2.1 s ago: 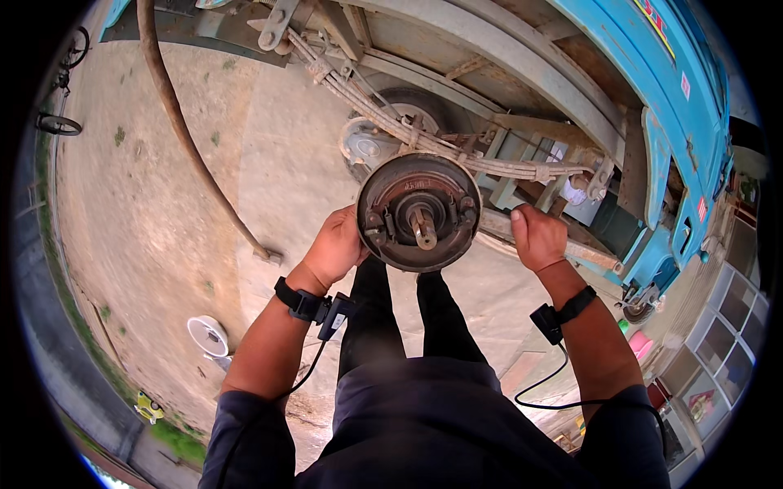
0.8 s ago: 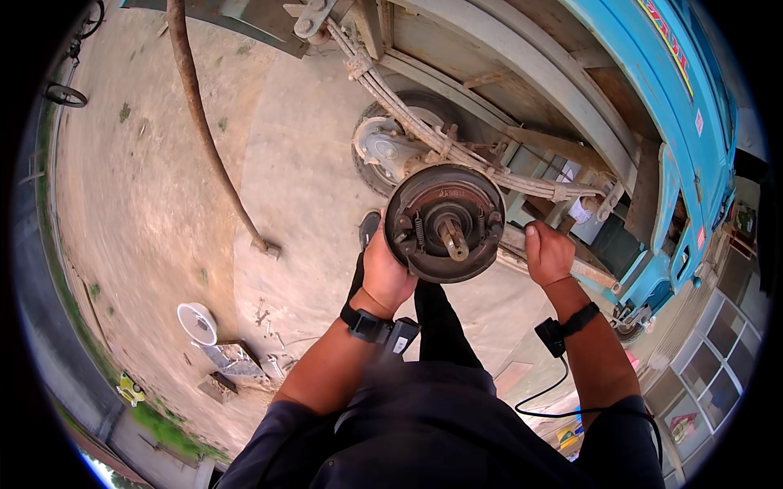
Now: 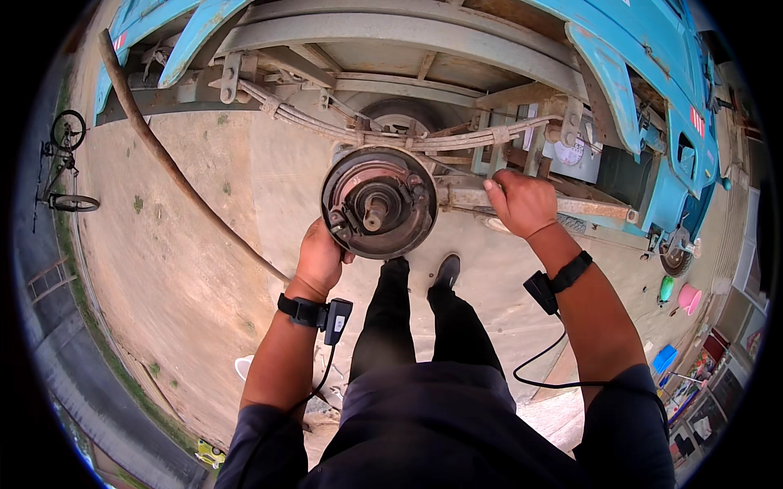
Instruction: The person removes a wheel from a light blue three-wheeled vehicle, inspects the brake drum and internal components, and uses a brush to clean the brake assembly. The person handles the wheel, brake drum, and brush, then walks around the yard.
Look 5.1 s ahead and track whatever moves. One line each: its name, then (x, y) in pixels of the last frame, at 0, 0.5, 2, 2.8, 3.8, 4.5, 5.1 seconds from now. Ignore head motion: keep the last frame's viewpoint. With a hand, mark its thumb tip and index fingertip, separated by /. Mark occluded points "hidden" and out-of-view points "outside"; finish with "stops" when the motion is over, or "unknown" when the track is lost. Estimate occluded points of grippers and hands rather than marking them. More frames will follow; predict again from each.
left hand: (331, 207)/(350, 220) (317, 285)/(332, 293) (491, 432)/(486, 425) (443, 457)/(444, 450) (354, 461)/(361, 457) (359, 443)/(365, 440) (403, 413)/(400, 409)
right hand: (487, 185)/(502, 188) (504, 279)/(519, 256) (361, 440)/(357, 428) (337, 411)/(340, 397) (361, 410)/(371, 398) (488, 404)/(490, 396) (509, 426)/(504, 423)

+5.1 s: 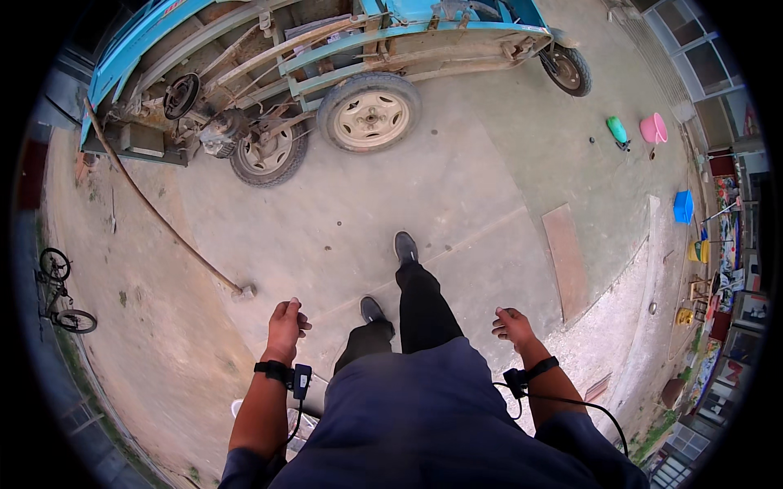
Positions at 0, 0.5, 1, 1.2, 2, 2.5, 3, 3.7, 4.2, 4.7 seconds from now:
loose wheel with cream rim and brake drum: (369, 115) (369, 115) (369, 115) (366, 120) (348, 129) (338, 151) (359, 197) (372, 213) (383, 221) (390, 225)
left hand: (294, 299)/(300, 306) (322, 221)/(326, 232) (316, 206)/(322, 216) (326, 223)/(333, 232) (378, 242)/(387, 247) (382, 253)/(393, 256) (353, 209)/(365, 209) (357, 243)/(375, 241) (384, 265)/(394, 255) (394, 270)/(406, 260)
right hand: (497, 309)/(496, 315) (479, 173)/(486, 165) (397, 104)/(404, 82) (392, 106)/(400, 85) (372, 135)/(371, 108) (359, 149)/(344, 126) (384, 209)/(357, 196) (392, 161)/(410, 173) (402, 171)/(419, 182) (407, 180)/(425, 186)

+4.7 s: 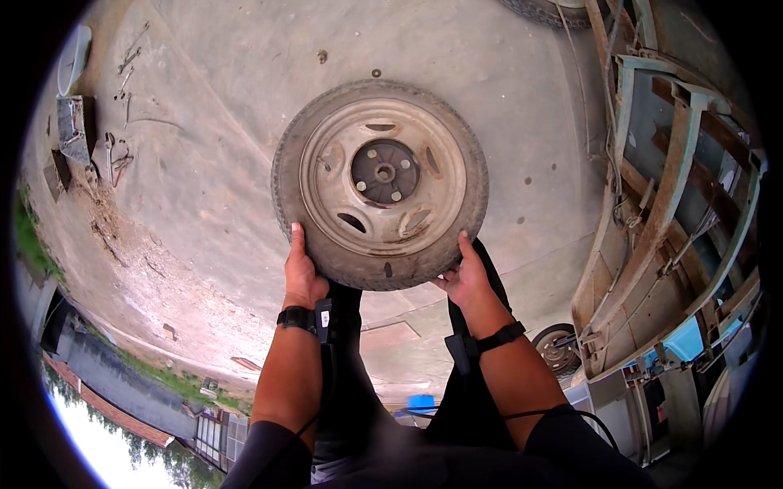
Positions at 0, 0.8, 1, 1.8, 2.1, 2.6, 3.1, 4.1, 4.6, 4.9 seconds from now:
loose wheel with cream rim and brake drum: (380, 181) (379, 178) (377, 177) (370, 177) (366, 176) stops
right hand: (464, 230)/(449, 241) (473, 228)/(455, 237) (475, 222)/(457, 232) stops

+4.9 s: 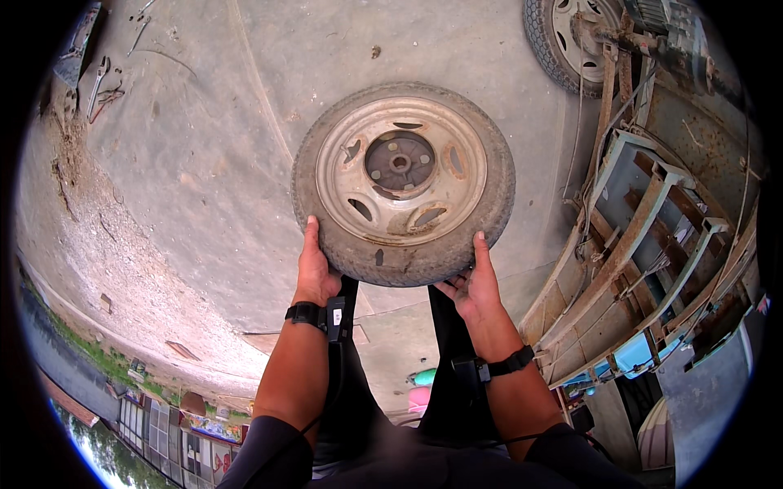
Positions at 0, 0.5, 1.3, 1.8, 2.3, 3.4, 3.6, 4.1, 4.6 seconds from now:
loose wheel with cream rim and brake drum: (403, 178) (404, 178) (404, 179) (406, 166) (428, 141) (418, 117) (420, 115) (431, 114) (437, 117)
left hand: (311, 218)/(336, 218) (311, 218)/(336, 217) (313, 218)/(337, 218) (317, 185)/(339, 190) (331, 115)/(354, 138) (315, 317)/(320, 309) (313, 316)/(317, 307) (303, 311)/(309, 302) (301, 306)/(306, 297)
right hand: (482, 231)/(458, 242) (483, 230)/(458, 241) (483, 229)/(457, 240) (503, 224)/(474, 233) (442, 238)/(480, 169) (446, 186)/(479, 119) (445, 183)/(478, 113) (434, 185)/(466, 113) (432, 190)/(464, 117)

